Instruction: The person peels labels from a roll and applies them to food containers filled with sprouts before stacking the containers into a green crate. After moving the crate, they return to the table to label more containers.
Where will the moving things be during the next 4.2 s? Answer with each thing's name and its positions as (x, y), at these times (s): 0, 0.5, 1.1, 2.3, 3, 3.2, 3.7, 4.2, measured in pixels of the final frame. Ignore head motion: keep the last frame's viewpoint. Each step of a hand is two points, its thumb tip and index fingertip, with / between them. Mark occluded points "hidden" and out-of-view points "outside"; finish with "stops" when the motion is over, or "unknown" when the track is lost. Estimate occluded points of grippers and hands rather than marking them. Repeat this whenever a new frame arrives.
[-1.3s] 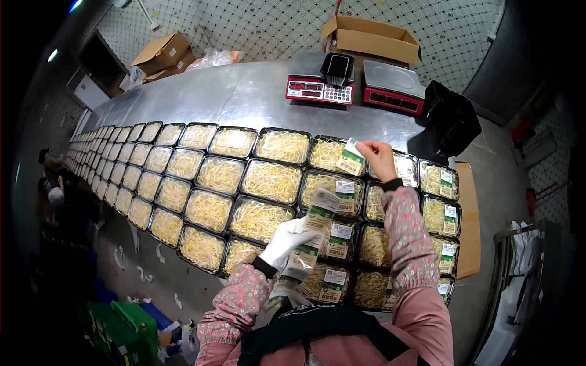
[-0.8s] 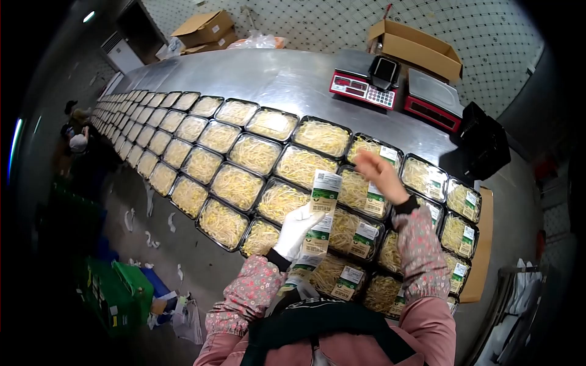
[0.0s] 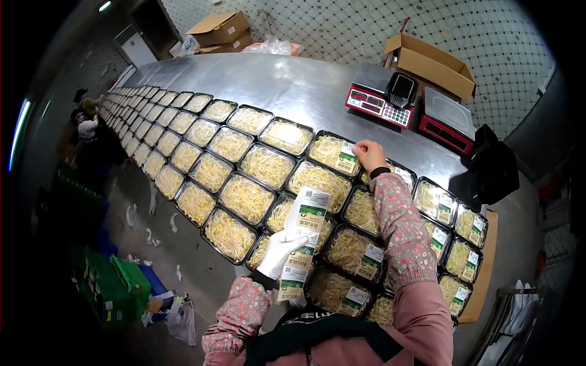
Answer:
strip of labels on backing paper: (300, 240) (293, 249) (285, 257) (239, 271) (257, 280) (250, 281) (246, 282) (205, 278)
green and white label: (311, 211) (306, 218) (329, 191) stops
green and white label: hidden (291, 259) (293, 236) (310, 232) stops
green and white label: hidden hidden (281, 275) (242, 262) (266, 273) (298, 273) (281, 276) (281, 276)
left hand: (307, 241)/(309, 234) (304, 238)/(301, 214) (283, 265)/(287, 256) (233, 279)/(244, 270) (263, 289)/(269, 282) (239, 296)/(246, 289) (238, 300)/(245, 291) (207, 278)/(213, 272)
right hand: (355, 149)/(358, 149) (319, 208)/(318, 202) (336, 186)/(343, 183) (314, 234)/(327, 223) (284, 268)/(286, 265) (313, 267)/(316, 265) (258, 284)/(267, 262) (208, 270)/(208, 265)

